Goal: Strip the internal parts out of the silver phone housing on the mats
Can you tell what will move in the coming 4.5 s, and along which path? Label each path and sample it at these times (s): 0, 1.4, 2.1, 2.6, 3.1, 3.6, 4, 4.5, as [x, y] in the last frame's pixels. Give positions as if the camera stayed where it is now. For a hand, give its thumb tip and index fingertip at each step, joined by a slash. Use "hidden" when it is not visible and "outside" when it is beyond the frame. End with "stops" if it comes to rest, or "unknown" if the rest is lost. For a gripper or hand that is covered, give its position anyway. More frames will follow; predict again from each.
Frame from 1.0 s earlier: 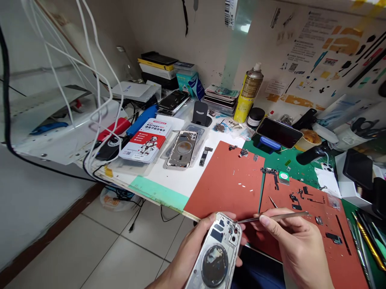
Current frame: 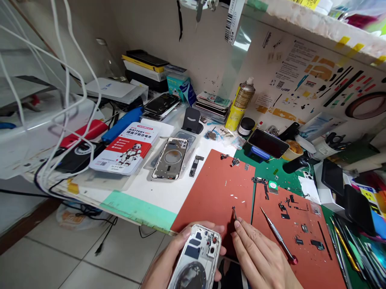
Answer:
silver phone housing with black coil: hidden [204, 257] [194, 257] [201, 258] [198, 260] [209, 259] [210, 257] [206, 255]
metal tweezers: [236, 219] [291, 244] [243, 206] [242, 207] [245, 207] [243, 209] stops
right hand: [241, 277]/[231, 238] [281, 236]/[269, 241] [236, 208]/[234, 220] [237, 211]/[235, 223] [238, 209]/[234, 220] [239, 209]/[238, 225] [239, 212]/[234, 221] [239, 213]/[232, 217]

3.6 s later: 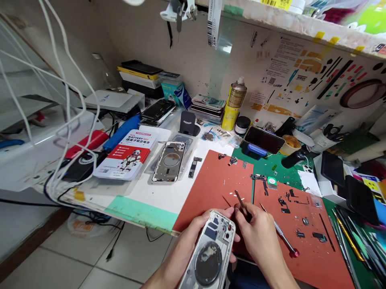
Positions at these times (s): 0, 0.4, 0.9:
right hand: [238, 206]/[237, 221] [238, 209]/[234, 218] [239, 210]/[232, 214]

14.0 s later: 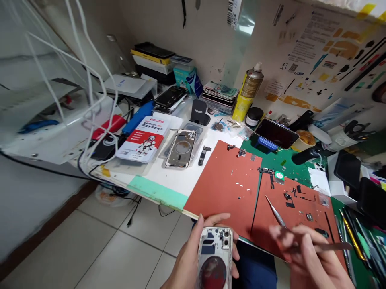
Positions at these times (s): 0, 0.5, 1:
silver phone housing with black coil: [214, 265] [227, 272] [204, 216]
metal tweezers: [318, 248] [265, 241] [227, 237]
left hand: [203, 214]/[229, 218] [208, 211]/[237, 208] [162, 207]/[158, 203]

